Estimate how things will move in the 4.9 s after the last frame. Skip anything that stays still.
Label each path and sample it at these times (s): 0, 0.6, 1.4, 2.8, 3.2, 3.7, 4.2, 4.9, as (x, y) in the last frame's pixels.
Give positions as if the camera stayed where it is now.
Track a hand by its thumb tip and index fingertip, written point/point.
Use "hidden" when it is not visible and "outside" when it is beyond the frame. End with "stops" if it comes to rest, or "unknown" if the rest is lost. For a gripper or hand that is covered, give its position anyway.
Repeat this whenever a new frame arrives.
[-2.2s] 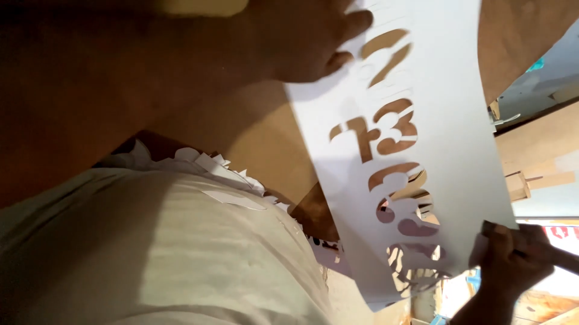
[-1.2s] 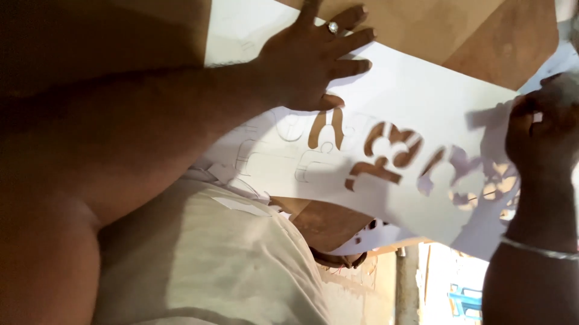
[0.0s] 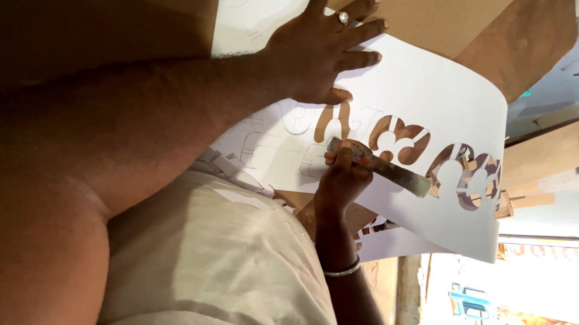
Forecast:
flat metal cutting blade with orange marks: (380, 167) (380, 162) (379, 160) (375, 158) (373, 160) (370, 162) (368, 167) (370, 172)
right hand: (347, 144)/(341, 144) (346, 141)/(338, 141) (344, 138)/(338, 137) (336, 143)/(336, 138) (335, 145)/(334, 142) (335, 148)/(333, 144) stops

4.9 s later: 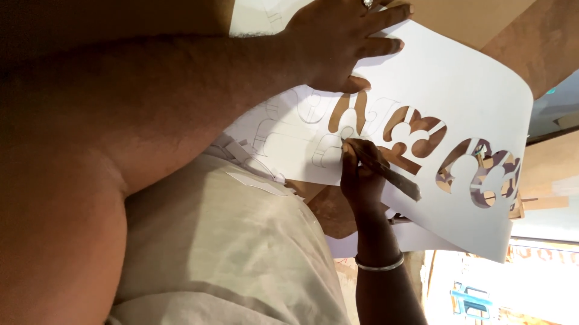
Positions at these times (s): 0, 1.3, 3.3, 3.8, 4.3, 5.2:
white paper stencil sheet with cut-out letters: (414, 131) (414, 131) (459, 85) (470, 89) (484, 92) (429, 102)
flat metal cutting blade with orange marks: (383, 170) (387, 182) hidden hidden hidden (446, 77)
left hand: (362, 89)/(400, 41) (372, 89)/(415, 41) (393, 70)/outside (429, 33)/outside (449, 25)/outside (368, 70)/outside

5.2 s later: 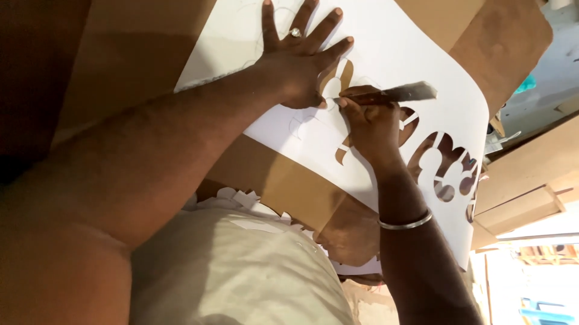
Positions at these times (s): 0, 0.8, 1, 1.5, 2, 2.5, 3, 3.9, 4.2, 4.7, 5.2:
flat metal cutting blade with orange marks: (385, 96) (371, 82) (364, 73) (368, 68) (375, 70) (381, 84) (380, 103) (372, 117) (370, 118) (374, 126) (404, 149)
left hand: (324, 109)/(348, 40) (322, 108)/(344, 39) (319, 107)/(344, 39) (318, 106)/(342, 38) (315, 108)/(340, 39) (312, 109)/(338, 40) (309, 110)/(333, 41) (309, 111)/(326, 41) (309, 110)/(327, 41) (308, 115)/(328, 47) (309, 117)/(329, 52)
right hand: (343, 99)/(344, 96) (336, 94)/(335, 95) (336, 94)/(334, 96) (335, 92)/(337, 94) (336, 95)/(336, 94) (334, 101)/(340, 114) (334, 109)/(330, 115) (328, 116)/(324, 117) (328, 117)/(321, 121) (332, 121)/(326, 126) (361, 134)/(362, 136)

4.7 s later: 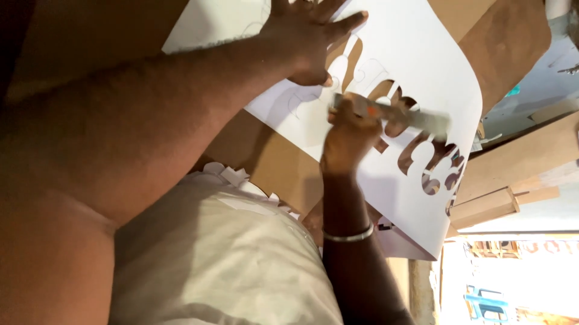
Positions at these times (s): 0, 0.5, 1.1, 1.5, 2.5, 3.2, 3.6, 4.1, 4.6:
white paper stencil sheet with cut-out letters: (393, 107) (393, 107) (393, 107) (393, 107) (393, 107) (393, 107) (401, 141) (397, 148) (366, 162)
flat metal cutting blade with orange marks: (392, 114) (415, 143) (360, 191) (353, 205) (343, 196) (342, 198) (342, 201) (360, 197) (343, 192)
left hand: (323, 88)/(362, 14) (324, 90)/(362, 20) (340, 96)/(397, 41) (388, 154)/(395, 118) (383, 163)/(371, 102) (250, 40)/(218, 21) (239, 3)/(245, 26) (323, 85)/(345, 95) (381, 112)/(361, 105)
right hand: (348, 100)/(340, 104) (374, 119)/(374, 121) (340, 161)/(337, 152) (335, 158)/(336, 147) (327, 160)/(333, 152) (326, 164)/(329, 156) (326, 165)/(329, 158) (338, 171)/(335, 157) (320, 168)/(314, 152)

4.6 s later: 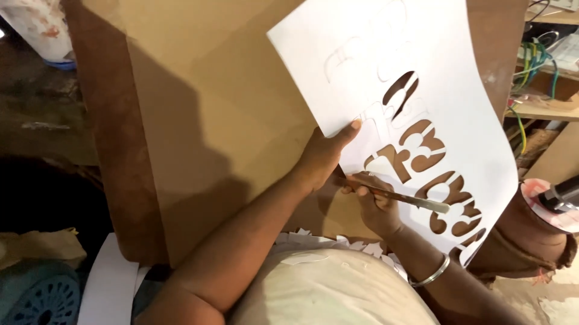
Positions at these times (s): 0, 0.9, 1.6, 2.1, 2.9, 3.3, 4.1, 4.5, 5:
white paper stencil sheet with cut-out letters: (422, 146) (408, 149) (405, 147) (406, 147) (406, 154) (404, 156) (407, 160) stops
flat metal cutting blade with orange marks: (398, 195) (395, 175) (392, 179) (422, 163) (389, 165) (379, 168) (374, 175) (369, 175) (376, 173)
left hand: (354, 123)/(355, 120) (302, 122)/(339, 122) (320, 136)/(350, 136) (335, 149)/(352, 153) (327, 150)/(348, 150) (325, 150)/(342, 144) (333, 160)/(342, 154) stops
right hand: (358, 189)/(349, 178) (380, 145)/(382, 124) (368, 155)/(374, 132) (389, 125)/(385, 114) (361, 136)/(366, 133) (353, 144)/(360, 135) (355, 155)/(359, 144) (356, 154)/(358, 144) (370, 159)/(361, 143)

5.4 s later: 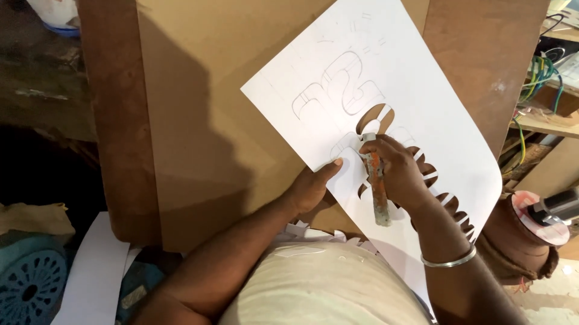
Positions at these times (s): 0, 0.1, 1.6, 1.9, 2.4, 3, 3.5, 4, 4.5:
white paper stencil sheet with cut-out letters: (412, 167) (413, 167) (411, 166) (410, 167) (413, 166) (410, 169) (412, 173) (416, 175) (383, 152)
flat metal cutting blade with orange marks: (376, 180) (377, 180) (383, 185) (382, 186) (390, 186) (380, 188) (375, 204) (420, 194) (413, 181)
left hand: (340, 161)/(352, 156) (340, 161)/(351, 156) (351, 182)/(355, 181) (348, 179)/(358, 180) (350, 183)/(354, 175) (324, 153)/(356, 157) (316, 146)/(355, 149) (323, 151)/(339, 162) (294, 138)/(283, 132)
right hand: (370, 169)/(365, 151) (370, 168)/(366, 151) (373, 175)/(367, 159) (376, 174)/(368, 161) (373, 171)/(374, 159) (367, 168)/(375, 158) (367, 185)/(376, 176) (410, 183)/(412, 156) (384, 170)/(383, 158)

